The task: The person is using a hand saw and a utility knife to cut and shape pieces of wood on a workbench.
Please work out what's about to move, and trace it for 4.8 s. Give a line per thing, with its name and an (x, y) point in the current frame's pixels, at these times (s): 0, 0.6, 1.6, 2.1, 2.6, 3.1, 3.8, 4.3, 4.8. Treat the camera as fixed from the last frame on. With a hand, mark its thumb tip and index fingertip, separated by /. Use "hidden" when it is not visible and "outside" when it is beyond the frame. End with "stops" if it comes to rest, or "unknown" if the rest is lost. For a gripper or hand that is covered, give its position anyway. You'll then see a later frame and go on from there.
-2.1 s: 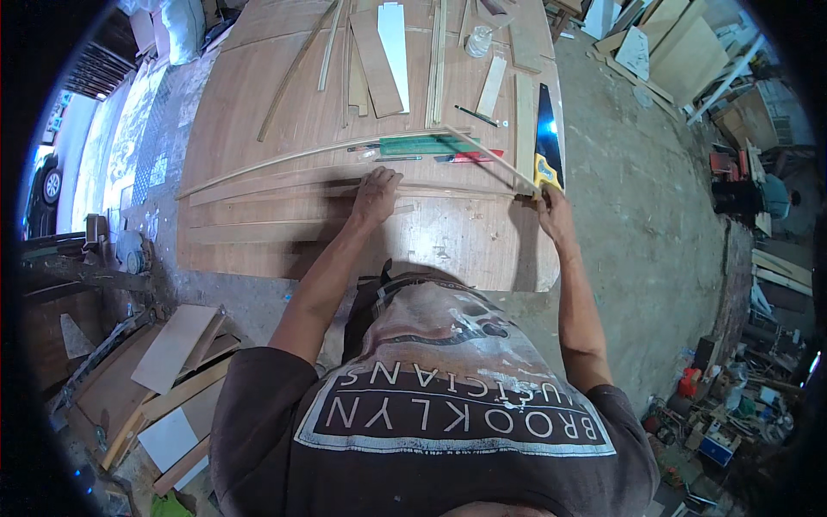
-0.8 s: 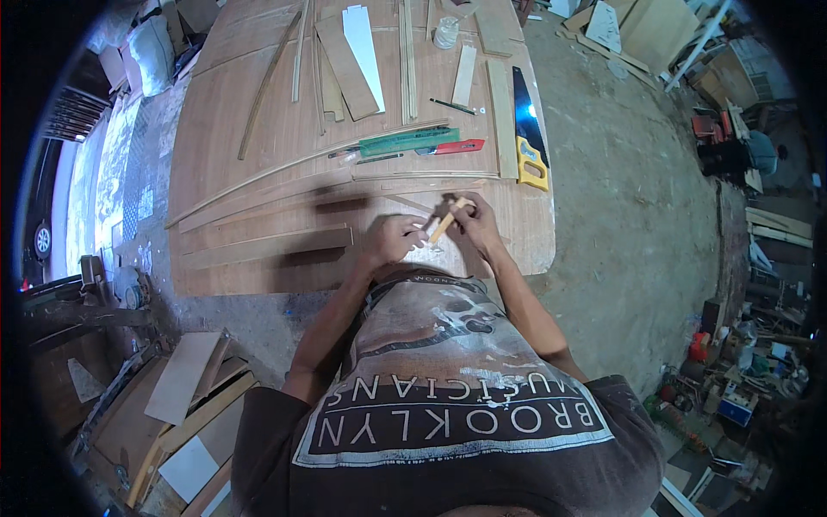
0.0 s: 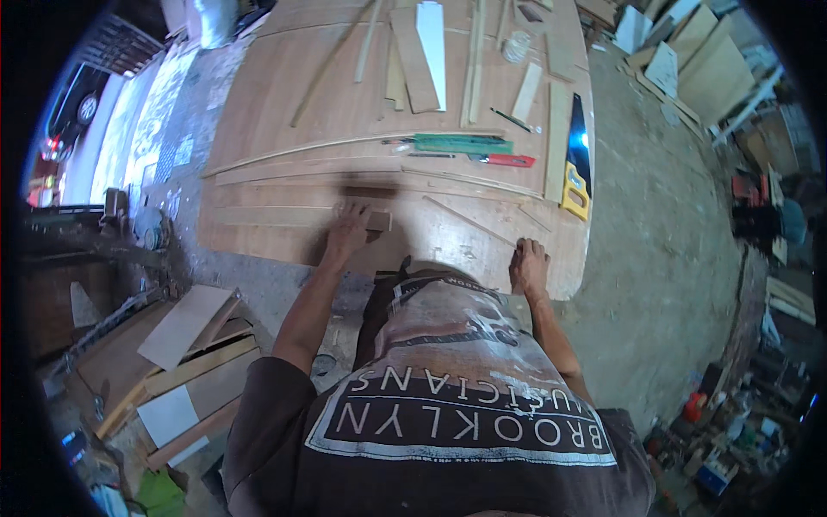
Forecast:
medium-length thin wooden strip: (472, 222) (486, 229) (479, 230) (408, 215) (394, 221) (419, 236) (499, 255) stops
long wide plywood slat: (300, 217) (334, 218) (242, 152) (287, 71) (299, 54) (284, 76) stops
long thin wooden strip: (362, 184) (362, 184) (362, 184) (362, 184) (362, 184) (362, 184) (404, 190) (395, 203) (396, 213)
small wooden offcut: (534, 217) (534, 217) (534, 217) (534, 217) (534, 217) (534, 217) (534, 217) (522, 191) (510, 166)
left hand: (368, 233)/(369, 209) (350, 228)/(355, 204) (269, 145)/(257, 129) (293, 82)/(282, 75) (324, 60)/(311, 51) (404, 237)/(403, 230) (416, 244)/(406, 236) (398, 208)/(398, 192) (418, 204)/(422, 193)
right hand: (519, 254)/(521, 244) (526, 261)/(529, 251) (521, 279)/(524, 272) (434, 310)/(440, 307) (419, 318)/(426, 320) (455, 294)/(462, 299) (525, 216)/(526, 208) (518, 213)/(519, 205) (527, 178)/(529, 169)

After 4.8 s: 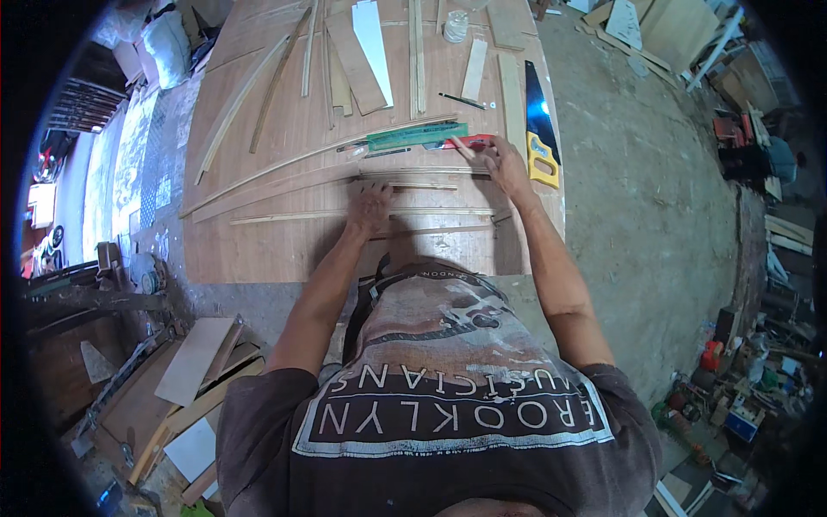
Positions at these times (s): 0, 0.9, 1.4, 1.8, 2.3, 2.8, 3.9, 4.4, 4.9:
short wooden strip: (416, 186) (427, 181) (455, 180) (460, 186) (456, 179) (452, 173) (463, 200) (479, 227) (473, 170)
small wooden offcut: (463, 149) (448, 163) hidden hidden hidden hidden hidden (448, 161) (448, 161)
left hand: (387, 201)/(390, 189) (416, 204)/(429, 200) (433, 205)/(451, 211) (442, 208)/(452, 221) (434, 192)/(435, 188) (446, 170)/(443, 163) (465, 202)/(467, 192) (437, 245)/(429, 248) (377, 281)/(376, 283)
right hand: (490, 156)/(490, 146) (463, 168)/(465, 150) (474, 165)/(478, 147) (484, 164)/(478, 161) (510, 165)/(503, 165) (476, 223)/(483, 220) (475, 172)/(477, 165) (509, 216)/(508, 218) (463, 166)/(463, 162)

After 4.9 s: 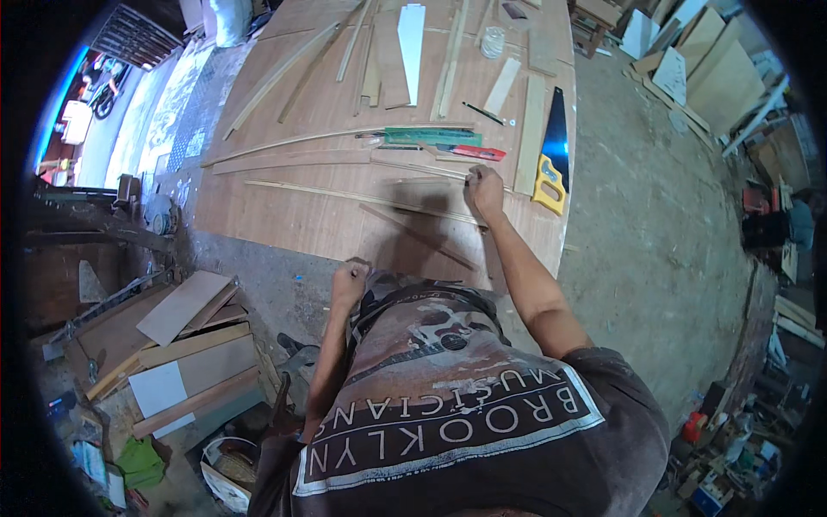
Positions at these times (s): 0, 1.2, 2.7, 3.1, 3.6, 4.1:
medium-length thin wooden strip: (417, 235) (425, 239) (457, 295) (436, 286) (525, 268) (489, 253)
left hand: (365, 269)/(364, 271) (375, 236)/(379, 223) (422, 268)/(418, 263) (387, 201)/(388, 191) (381, 201)/(382, 191) (384, 208)/(385, 199)
right hand: (471, 175)/(473, 172) (478, 244)/(479, 238) (449, 291)/(449, 286) (439, 291)/(441, 291) (505, 303)/(508, 301) (491, 279)/(493, 281)

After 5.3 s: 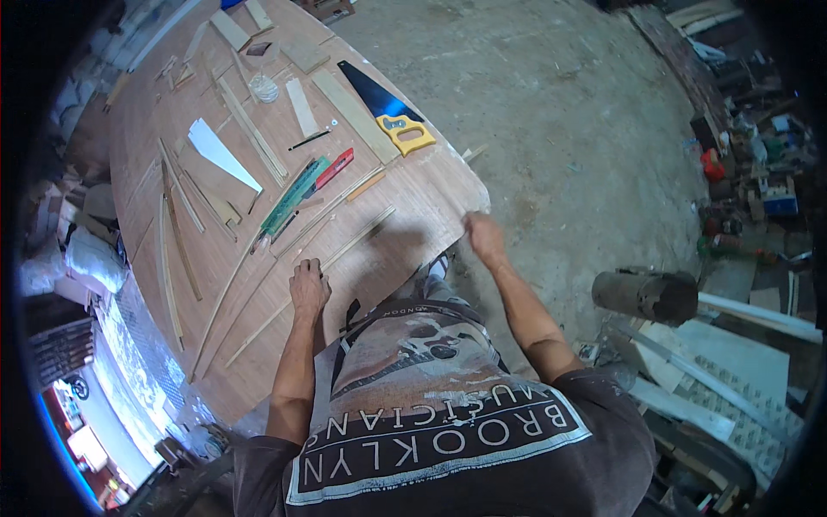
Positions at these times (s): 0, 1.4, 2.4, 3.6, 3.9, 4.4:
medium-length thin wooden strip: (450, 200) (482, 166) (334, 265) (338, 224) (361, 241) (346, 227)
left hand: (324, 279)/(317, 266) (377, 294)/(359, 277) (295, 283)/(274, 275) (295, 220)/(300, 217) (298, 223)/(302, 219) (313, 231)/(325, 221)
right hand: (474, 224)/(475, 222) (489, 198)/(493, 200) (363, 284)/(369, 284) (389, 242)/(394, 249) (404, 219)/(405, 223) (403, 258)/(402, 258)

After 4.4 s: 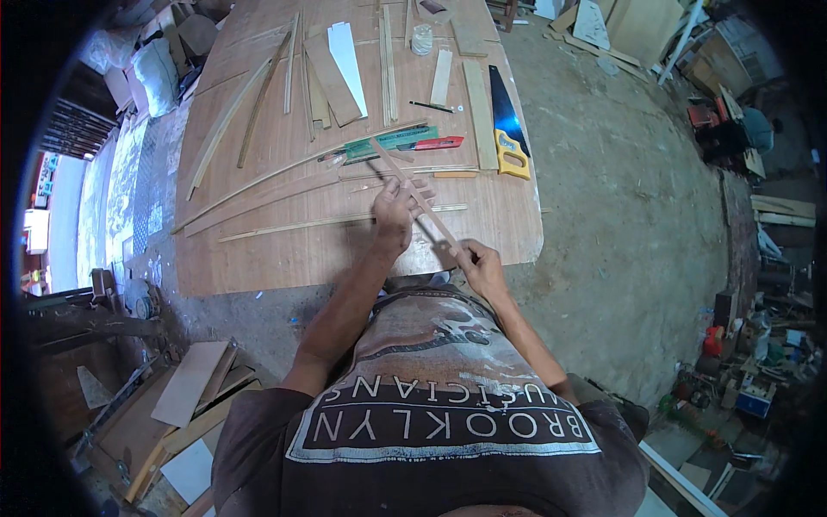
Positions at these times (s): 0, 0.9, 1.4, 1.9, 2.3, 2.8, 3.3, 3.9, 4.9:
medium-length thin wooden strip: (416, 195) (407, 240) (393, 201) stops
long thin wooden strip: (341, 220) (341, 220) (338, 227) (354, 231) (357, 233) (366, 236) (360, 225) (365, 223) (351, 222)
left hand: (401, 177)/(413, 177) (337, 225)/(359, 225) (337, 226)/(326, 216) (342, 241)/(338, 225) (346, 241)/(344, 231) (353, 246)/(344, 234) (346, 238)/(343, 222) (350, 239)/(336, 215) (285, 224)/(275, 232)
right hand: (459, 249)/(456, 249) (461, 253)/(458, 255) (451, 198)/(454, 195) (431, 229)/(421, 213) (433, 229)/(432, 219) (432, 227)/(436, 217) (450, 223)/(446, 208) (490, 208)/(498, 189) (391, 75)/(398, 69)

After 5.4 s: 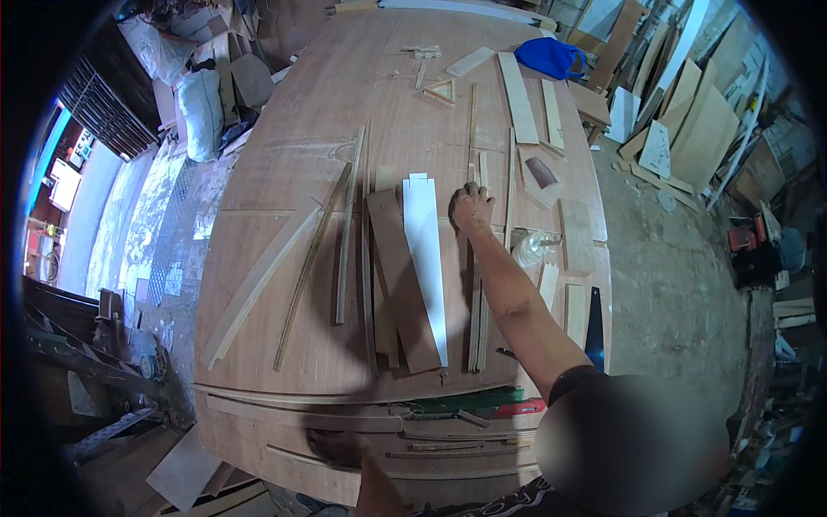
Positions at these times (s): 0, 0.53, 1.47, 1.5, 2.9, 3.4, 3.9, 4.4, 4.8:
long flat pale wooden strip: (485, 258) (490, 257) (473, 367) (465, 374) (450, 472) (459, 473) (461, 461) (479, 465) (466, 470)
left hand: (329, 434)/(318, 434) (341, 421)/(331, 418) (385, 411)/(396, 393) (399, 403)/(415, 385) (416, 460)/(411, 436) (388, 452)/(387, 445) (393, 462)/(388, 462) (390, 470)/(383, 469) (375, 471)/(366, 469)
right hand: (454, 206)/(454, 196) (469, 194)/(473, 195) (521, 475)/(515, 480) (518, 482)/(513, 487) (522, 505)/(526, 513) (529, 487)/(533, 481) (547, 446)/(548, 438) (513, 475)/(510, 468) (501, 473)/(497, 465)

